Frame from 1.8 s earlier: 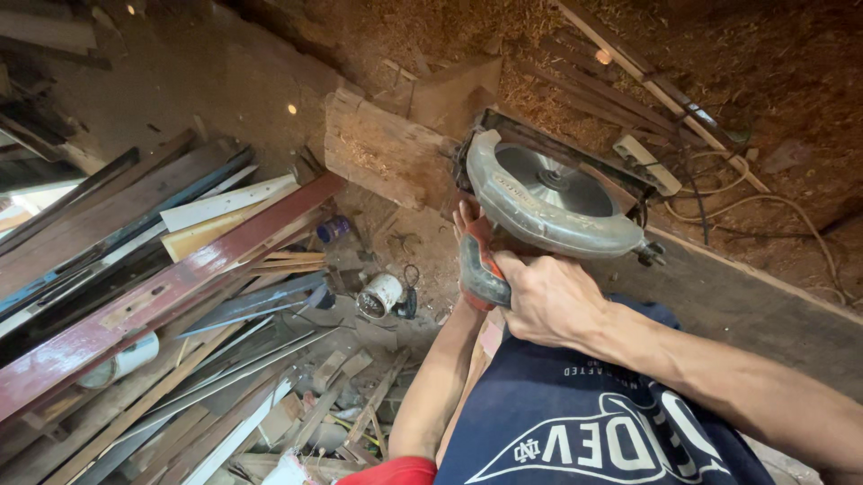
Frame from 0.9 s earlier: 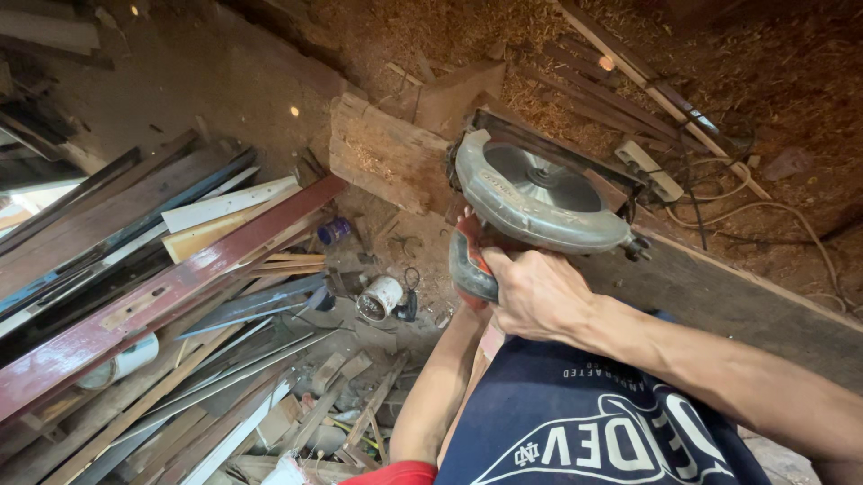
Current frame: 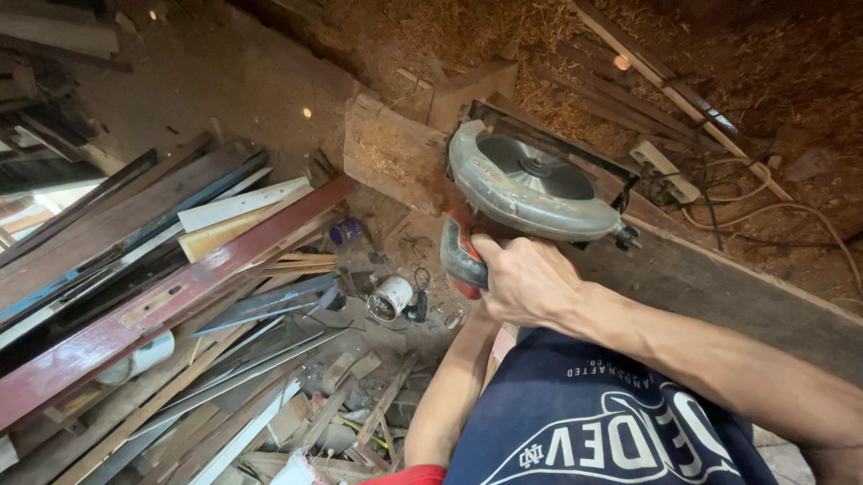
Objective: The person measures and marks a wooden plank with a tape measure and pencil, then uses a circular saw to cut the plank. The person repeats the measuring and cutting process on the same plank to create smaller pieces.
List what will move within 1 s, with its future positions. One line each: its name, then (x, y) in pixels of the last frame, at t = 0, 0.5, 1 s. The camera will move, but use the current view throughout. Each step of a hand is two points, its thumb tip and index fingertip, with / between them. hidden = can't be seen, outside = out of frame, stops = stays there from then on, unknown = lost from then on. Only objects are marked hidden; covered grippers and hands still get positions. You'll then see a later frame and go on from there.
circular saw with grey guard: (526, 197) (525, 195) (556, 242)
reddish-brown square wooden panel: (440, 182) (457, 195) (471, 168)
left hand: (478, 238)/(486, 212) (470, 226)/(482, 208) (498, 232)/(460, 192)
right hand: (495, 286)/(482, 251) (489, 283)/(479, 249) (531, 306)/(526, 263)

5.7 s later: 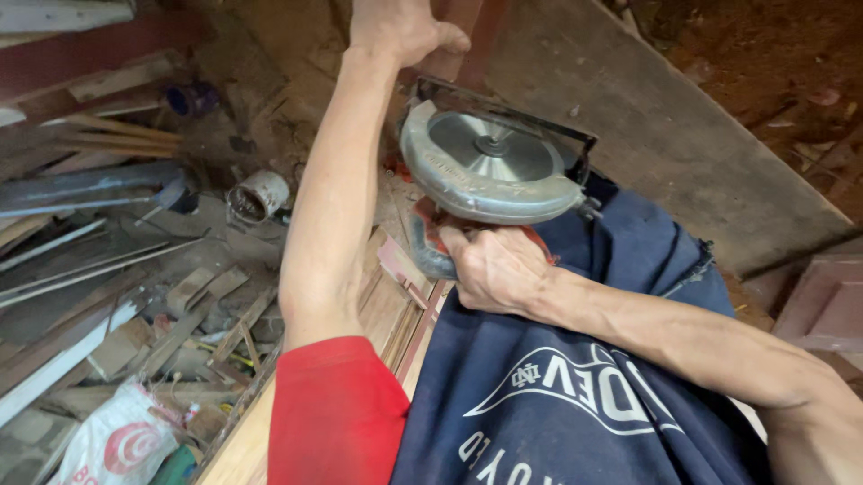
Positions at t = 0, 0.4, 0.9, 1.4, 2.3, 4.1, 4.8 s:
circular saw with grey guard: (488, 182) (490, 168) (469, 178) (446, 190) (368, 201) (342, 115) (342, 115)
reddish-brown square wooden panel: (461, 34) (425, 10) (445, 14) (417, 4) outside stops
left hand: (462, 43)/(420, 10) (456, 42)/outside (456, 53)/outside (435, 22)/outside (360, 237)/(359, 234) (422, 146)/(424, 146) (437, 130)/(439, 132)
right hand: (467, 268)/(454, 240) (453, 275)/(447, 232) (432, 277)/(430, 241) (446, 287)/(420, 253) (395, 281)/(393, 250) (461, 90)/(463, 87) (501, 21)/(509, 19)

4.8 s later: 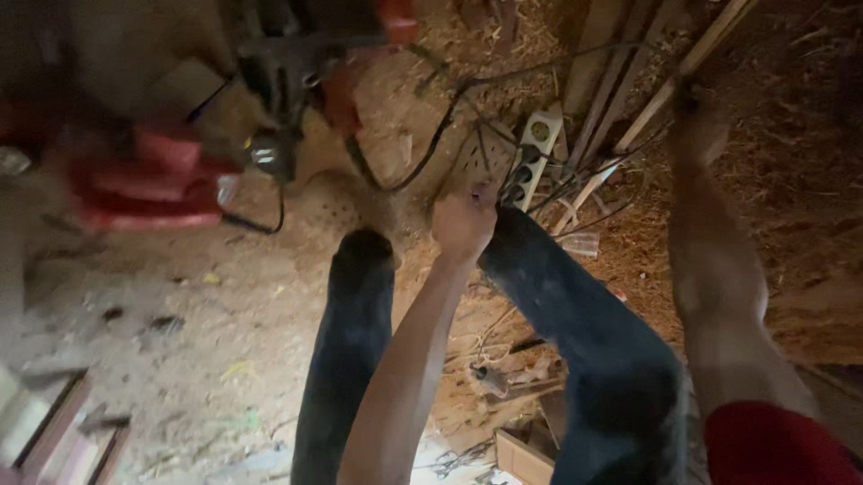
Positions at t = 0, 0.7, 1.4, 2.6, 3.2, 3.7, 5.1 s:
reddish-brown square wooden panel: outside outside (726, 22) (680, 62) (680, 97) (680, 100) (623, 174)
thin pencil: (480, 189) outside hidden hidden hidden hidden hidden
left hand: (492, 184)/(484, 184) outside unknown
right hand: (688, 107)/(691, 112) outside unknown

